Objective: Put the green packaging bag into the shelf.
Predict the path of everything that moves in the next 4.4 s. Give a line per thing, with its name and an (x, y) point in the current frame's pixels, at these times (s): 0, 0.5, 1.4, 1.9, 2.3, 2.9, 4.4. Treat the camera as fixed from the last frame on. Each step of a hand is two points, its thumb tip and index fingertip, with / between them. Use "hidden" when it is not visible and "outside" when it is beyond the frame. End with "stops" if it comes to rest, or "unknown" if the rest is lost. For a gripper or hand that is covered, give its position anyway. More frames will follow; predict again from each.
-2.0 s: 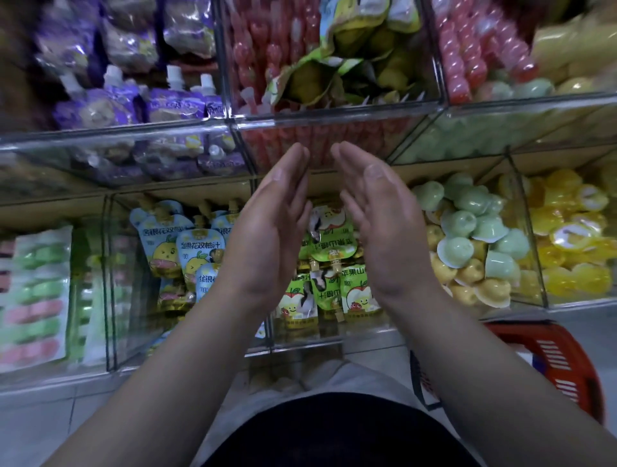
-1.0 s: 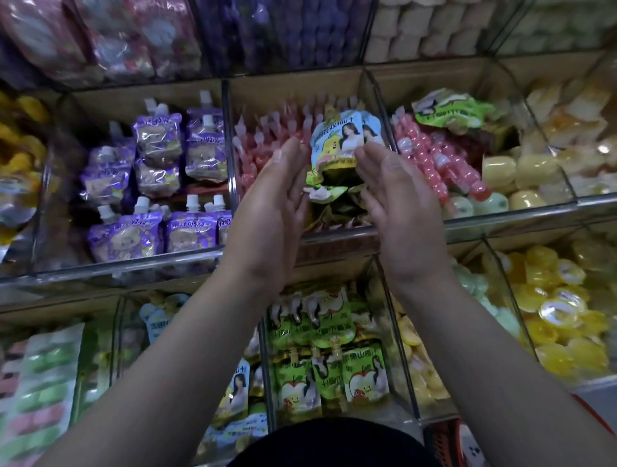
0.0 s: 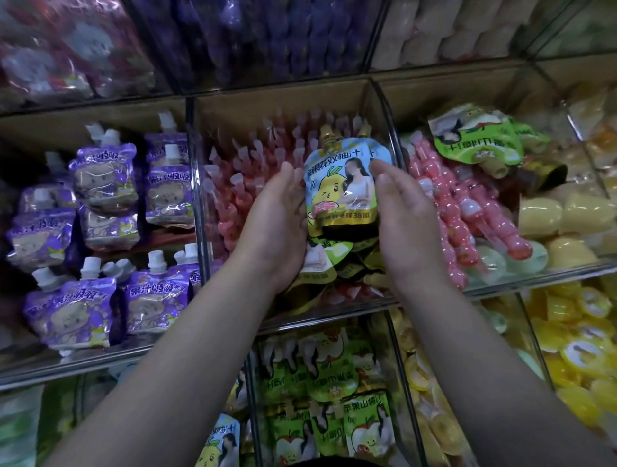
blue juice pouch with yellow pomelo cartoon: (340, 186) (334, 186) (266, 301) (221, 392) (198, 452) outside (213, 441)
left hand: (294, 162)/(324, 164) (280, 171)/(308, 163) (224, 367)/(205, 295) outside/(147, 402) outside outside (202, 461)/(208, 432)
right hand: (380, 174)/(372, 155) (381, 189)/(380, 162) (324, 337)/(332, 288) (277, 447)/(280, 399) outside/(249, 443) outside (215, 448)/(239, 412)

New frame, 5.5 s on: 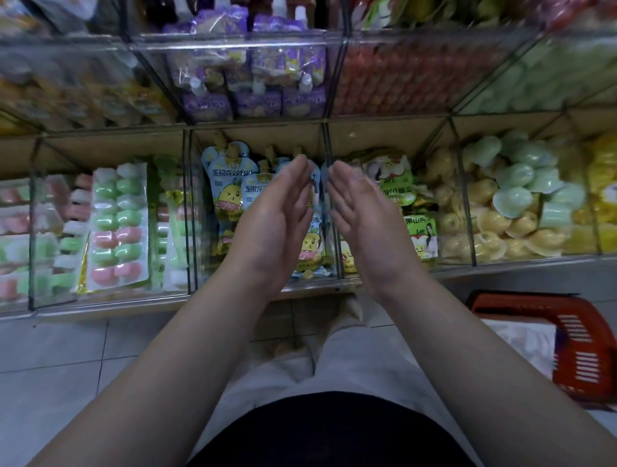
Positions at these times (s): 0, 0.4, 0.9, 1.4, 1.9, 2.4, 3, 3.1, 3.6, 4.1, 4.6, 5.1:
green apple juice pouch: (381, 12) (381, 12) (381, 12) (381, 12) (391, 9) (398, 7) (414, 26) (411, 36) (418, 98) (398, 185) (392, 187) (386, 178)
left hand: (287, 167)/(306, 157) (343, 82)/(363, 75) outside outside outside outside outside outside (380, 49)/(401, 55) (343, 111)/(369, 138) (364, 194)/(374, 186) (374, 194)/(358, 179)
right hand: (347, 171)/(331, 161) (432, 86)/(402, 75) outside outside outside outside (495, 7)/outside (493, 19)/(500, 6) (505, 77)/(473, 79) (436, 155)/(417, 158) (432, 164)/(416, 166) (399, 158)/(403, 157)

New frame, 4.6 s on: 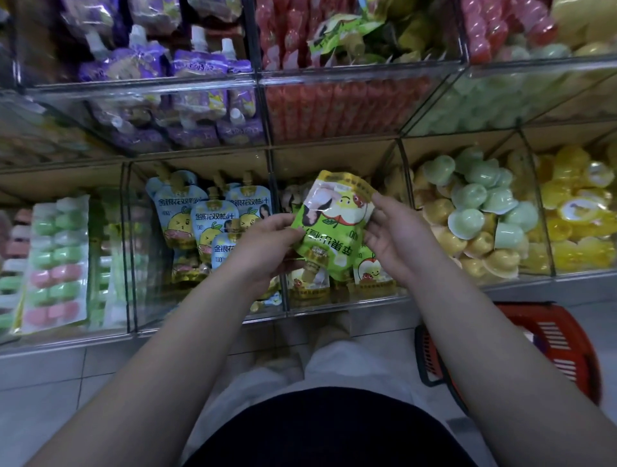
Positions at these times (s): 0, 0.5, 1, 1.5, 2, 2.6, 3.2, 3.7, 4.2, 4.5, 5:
green apple juice pouch: (335, 218) (334, 205) (319, 199) (316, 199) (315, 204) stops
left hand: (300, 229)/(309, 221) (317, 224)/(306, 207) (317, 213)/(303, 205) (310, 188)/(305, 191) (290, 175)/(299, 170) (299, 118)/(315, 111) outside/(353, 0) outside outside/(333, 7) (330, 4)/(335, 15) (315, 8)/outside
right hand: (367, 197)/(355, 198) (338, 189)/(351, 184) (333, 196)/(334, 186) (338, 183)/(330, 181) (346, 167)/(332, 168) (392, 110)/(359, 107) outside outside outside outside outside

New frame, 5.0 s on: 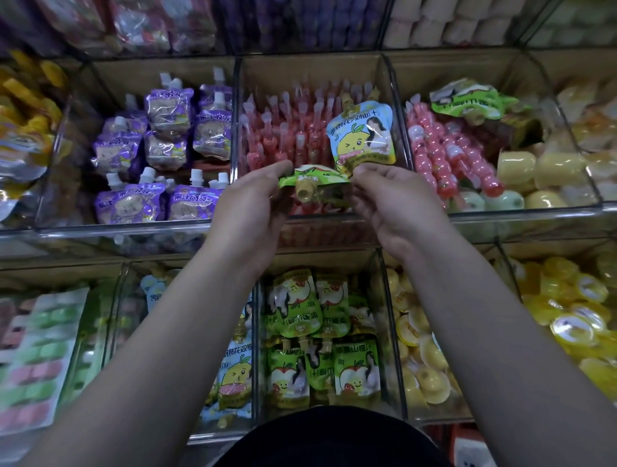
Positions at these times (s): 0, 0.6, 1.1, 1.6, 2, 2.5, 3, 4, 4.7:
green apple juice pouch: (314, 178) (303, 233) (312, 285) (314, 304) (324, 306) (319, 301) (316, 298) stops
left hand: (283, 178)/(292, 162) (251, 263)/(264, 219) (264, 301)/(263, 271) (280, 307)/(286, 291) (303, 302)/(307, 288) (303, 294)/(307, 296) (314, 280)/(310, 276) (295, 257)/(309, 237) (315, 171)/(330, 157)
right hand: (353, 170)/(354, 168) (322, 235)/(325, 220) (328, 293)/(329, 277) (336, 312)/(335, 294) (344, 303)/(345, 288) (335, 296)/(335, 284) (333, 282)/(332, 273) (346, 262)/(330, 243) (392, 181)/(367, 166)

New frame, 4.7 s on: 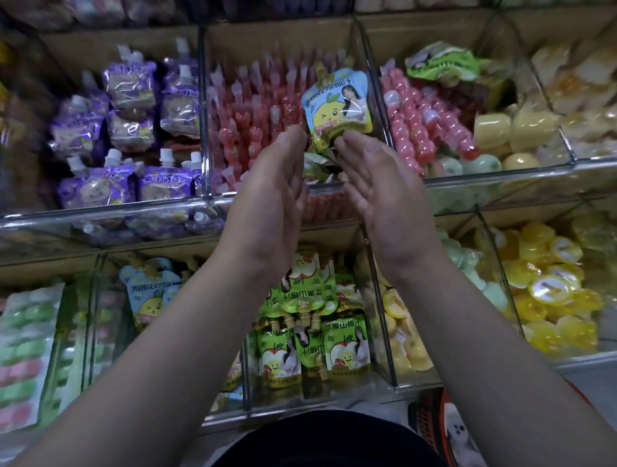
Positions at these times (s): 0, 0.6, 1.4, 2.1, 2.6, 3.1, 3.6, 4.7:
blue juice pouch with yellow pomelo cartoon: (336, 107) (335, 107) (323, 114) (307, 116) (239, 174) (197, 250) (183, 321) (201, 294)
left hand: (285, 137)/(303, 124) (302, 94)/(324, 87) (292, 102)/(315, 113) (271, 114)/(282, 110) (179, 177)/(202, 171) (116, 262)/(145, 245) (118, 331)/(140, 319) (166, 295)/(180, 283)
right hand: (364, 141)/(339, 129) (362, 76)/(349, 74) (350, 90)/(351, 85) (341, 108)/(340, 87) (265, 174)/(264, 153) (211, 260)/(214, 242) (198, 327)/(204, 314) (207, 297)/(214, 286)

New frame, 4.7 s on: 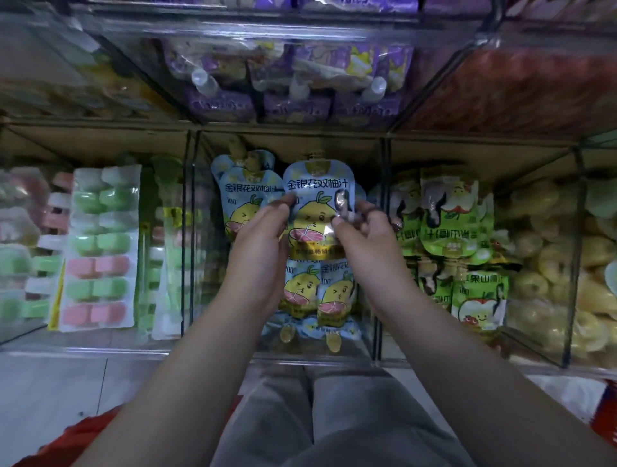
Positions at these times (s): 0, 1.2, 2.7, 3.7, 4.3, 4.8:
blue juice pouch with yellow pomelo cartoon: (319, 210) (293, 232) (290, 222) (253, 221) (238, 241) (242, 255)
left hand: (284, 205)/(300, 192) (264, 216)/(287, 191) (265, 199)/(280, 192) (228, 192)/(241, 180) (219, 213)/(241, 203) (195, 215)/(227, 205)
right hand: (333, 217)/(342, 203) (350, 225)/(338, 193) (341, 200)/(325, 195) (261, 224)/(274, 209) (266, 203)/(271, 196) (272, 203)/(278, 195)

